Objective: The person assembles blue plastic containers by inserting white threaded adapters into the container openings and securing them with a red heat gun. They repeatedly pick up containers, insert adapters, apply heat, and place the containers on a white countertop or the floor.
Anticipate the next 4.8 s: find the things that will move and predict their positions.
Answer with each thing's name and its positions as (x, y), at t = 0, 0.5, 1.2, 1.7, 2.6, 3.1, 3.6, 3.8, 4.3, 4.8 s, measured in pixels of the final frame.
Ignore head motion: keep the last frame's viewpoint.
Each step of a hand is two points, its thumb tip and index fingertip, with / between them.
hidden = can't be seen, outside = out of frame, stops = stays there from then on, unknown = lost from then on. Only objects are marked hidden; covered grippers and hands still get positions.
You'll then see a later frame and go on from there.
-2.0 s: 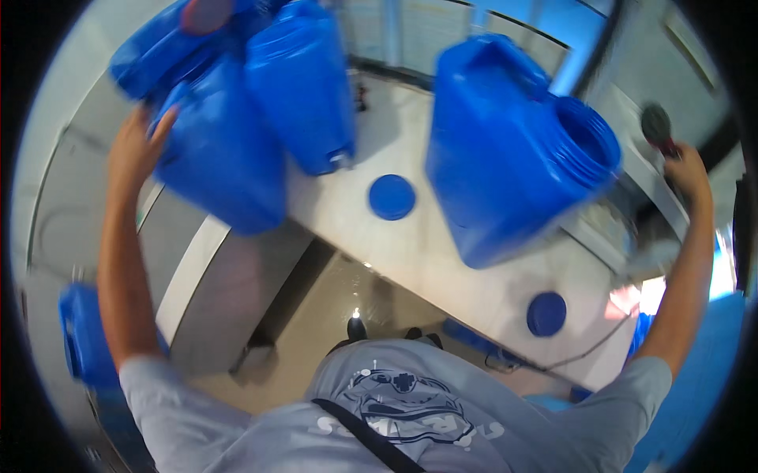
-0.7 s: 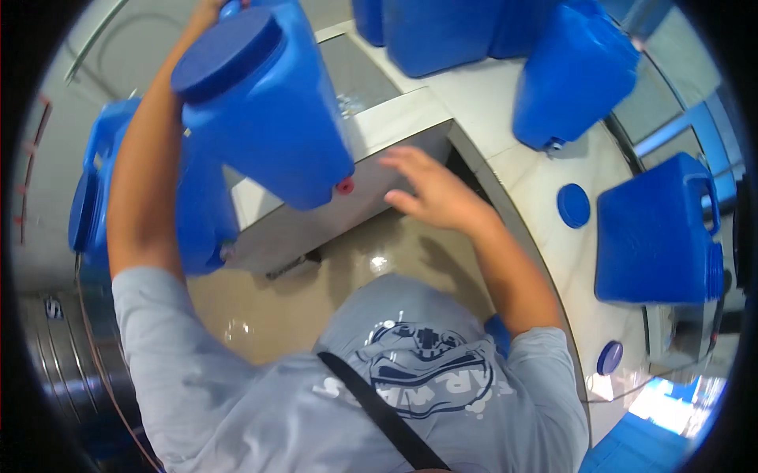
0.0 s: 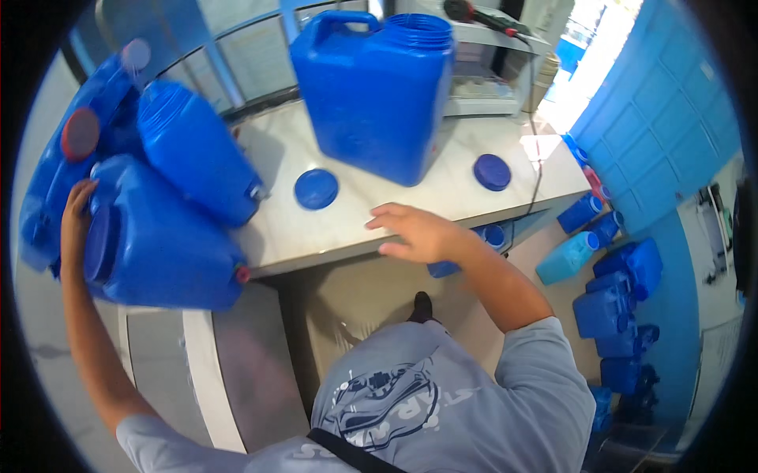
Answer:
red and black heat gun: (476, 14) (476, 14) (476, 14) (476, 14) (476, 14) (458, 23) outside (579, 63) (341, 240) (276, 287)
blue jug with dark cap and red tap: (160, 242) (153, 283) stops
white printed shrink seal sleeve: hidden hidden (500, 112) (325, 257) (347, 249) (327, 298) (242, 332) (224, 330) (228, 315) (230, 315)
left hand: (90, 208)/(96, 193) (75, 321)/(56, 318) (162, 309)/(144, 327) (318, 257)/(325, 246) (330, 258)/(332, 250) (330, 309)/(320, 303) (247, 335)/(242, 339) (225, 331)/(225, 336) (240, 321)/(222, 322) (242, 314)/(219, 321)
right hand: (384, 252)/(371, 231) (475, 116)/(474, 113) (497, 110)/(500, 110) (344, 266)/(337, 247) (373, 229)/(376, 210) (459, 33)/(475, 29) (506, 8)/(501, 8) (588, 52)/(563, 33) (384, 272)/(377, 257) (298, 306)/(296, 300)

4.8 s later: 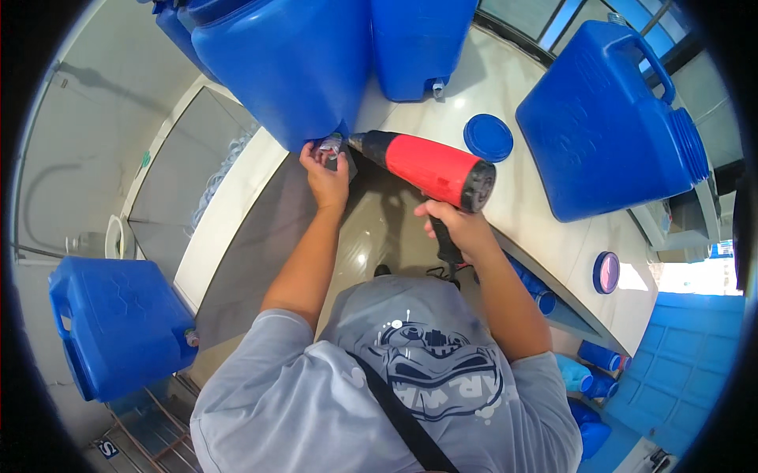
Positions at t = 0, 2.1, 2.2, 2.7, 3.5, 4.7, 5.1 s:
red and black heat gun: (429, 171) (710, 158) (703, 150) (708, 158) stops
blue jug with dark cap and red tap: (284, 65) (307, 45) (306, 61) (165, 210) hidden (566, 285) hidden
white printed shrink seal sleeve: (328, 148) hidden hidden (279, 239) hidden hidden hidden
left hand: (341, 156)/(311, 143) (234, 16)/outside (237, 12)/outside (73, 166)/(62, 161) unknown
right hand: (429, 206)/(424, 197) (706, 166)/(712, 161) (700, 163)/(706, 156) unknown

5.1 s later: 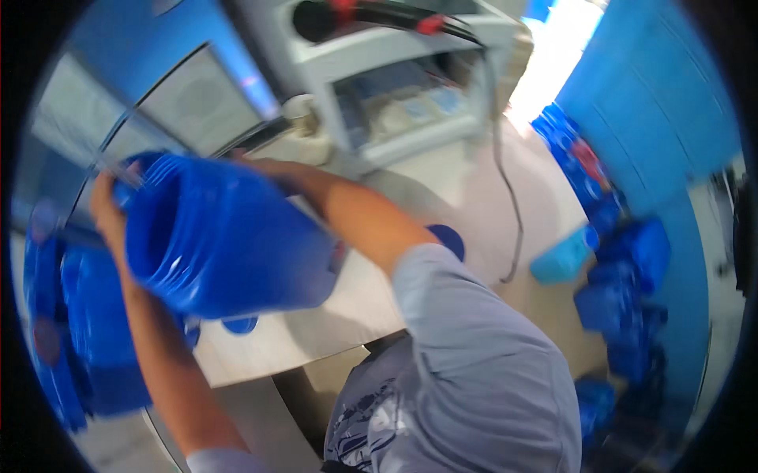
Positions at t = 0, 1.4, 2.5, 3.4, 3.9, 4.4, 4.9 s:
large blue wide-mouth jug with red tap: (225, 236) (248, 249) stops
turquoise jug with blue cap: (563, 257) (563, 257) (568, 258) (543, 278) stops
dark blue jug with sealed cap: hidden (601, 217) (601, 217) (601, 217) (600, 227) (578, 237) (550, 188)
left hand: (135, 178)/(127, 168) (267, 360)/(265, 362) (510, 162)/(482, 141) (503, 171)/(486, 143) (503, 176)/(490, 146) (515, 181)/(503, 150) (524, 180)/(510, 148)
right hand: (238, 155)/(232, 186) (519, 410)/(517, 416) (566, 268)/(563, 268) (598, 220)/(596, 220) (607, 241)/(605, 237) (577, 234)/(581, 238) (542, 183)/(547, 181)

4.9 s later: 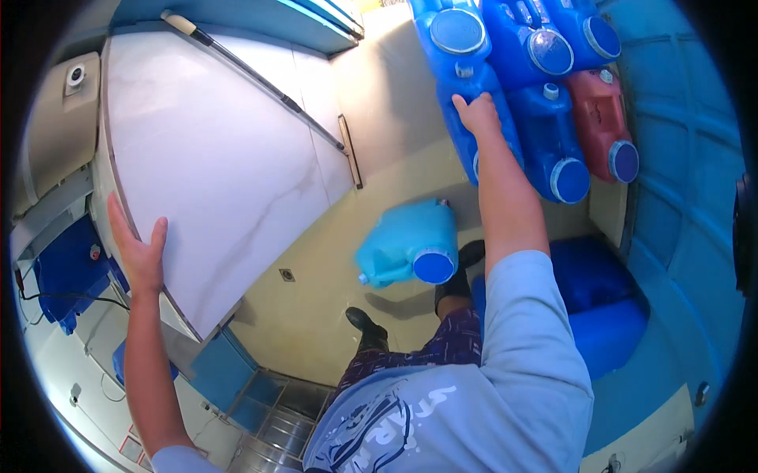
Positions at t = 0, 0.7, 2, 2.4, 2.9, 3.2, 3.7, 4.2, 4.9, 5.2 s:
large blue wide-mouth jug with red tap: (71, 272) (71, 272) (71, 272) (71, 272) (71, 272) (71, 272) (68, 256) (66, 266) (68, 263) (70, 258)
turquoise jug with blue cap: (406, 244) (437, 244) (537, 262) stops
dark blue jug with sealed cap: (476, 118) (480, 137) (480, 137) (480, 137) hidden hidden hidden hidden hidden hidden
left hand: (157, 219)/(113, 195) (146, 206)/(107, 185) (187, 375)/(174, 343) (170, 329)/(164, 307) (157, 318)/(157, 305) (103, 297)/(95, 289) (37, 256)/(39, 257) (37, 255)/(38, 255) (39, 252)/(38, 251) (41, 249)/(39, 248)
right hand: (453, 104)/(482, 102) (424, 276)/(423, 270) (249, 362)/(246, 340) (114, 321)/(105, 306) (70, 197)/(85, 187) (62, 190)/(78, 186) (55, 198)/(69, 198) (38, 249)/(44, 233) unknown

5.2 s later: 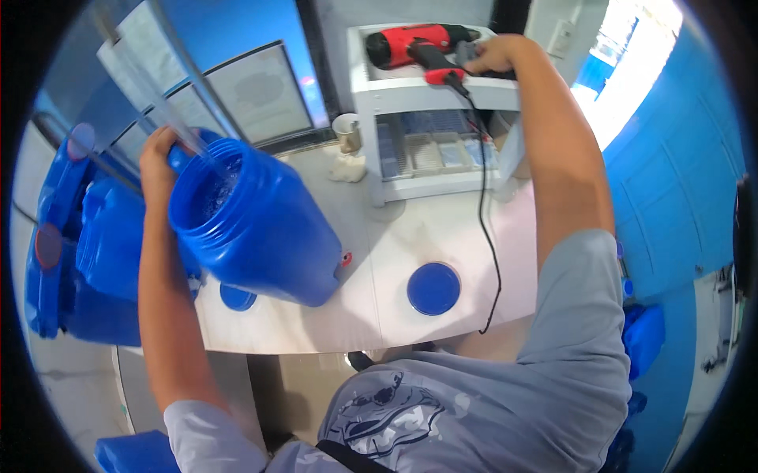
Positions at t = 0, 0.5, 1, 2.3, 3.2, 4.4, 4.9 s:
large blue wide-mouth jug with red tap: (255, 225) (265, 217) (257, 208) (253, 223) stops
dark blue round screw lid: (434, 289) (434, 289) (434, 289) (434, 289) (270, 347) (188, 204) (188, 204)
dark grey cloth: (470, 54) (522, 58) (294, 285) (464, 56) (503, 70) stops
left hand: (188, 142)/(181, 138) (205, 134)/(191, 138) (203, 136)/(186, 138) (193, 250)/(189, 244) (286, 387)/(257, 325) (198, 207)/(146, 119) (157, 136)/(167, 129)
right hand: (468, 69)/(483, 61) (522, 61)/(500, 36) (306, 307)/(299, 312) (450, 69)/(482, 35) (305, 183)/(297, 178) (241, 100)/(239, 112) (315, 196)/(297, 194)

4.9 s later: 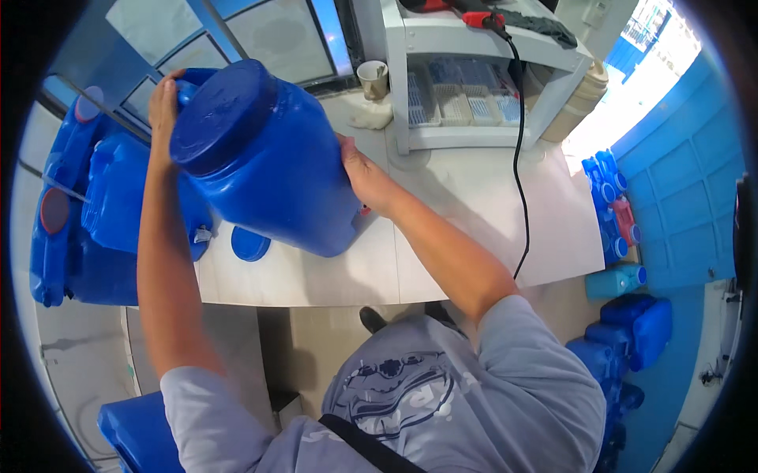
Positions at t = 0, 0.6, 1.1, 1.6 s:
large blue wide-mouth jug with red tap: (270, 160) (250, 169) stops
white printed shrink seal sleeve: hidden hidden (412, 138) (401, 208)
left hand: (169, 82)/(180, 75) (198, 206)/(198, 185) (348, 210)/(367, 214) (415, 226)/(401, 208)
right hand: (338, 134)/(317, 135) (423, 113)/(424, 110) (425, 162)/(421, 159) (421, 205)/(421, 202)

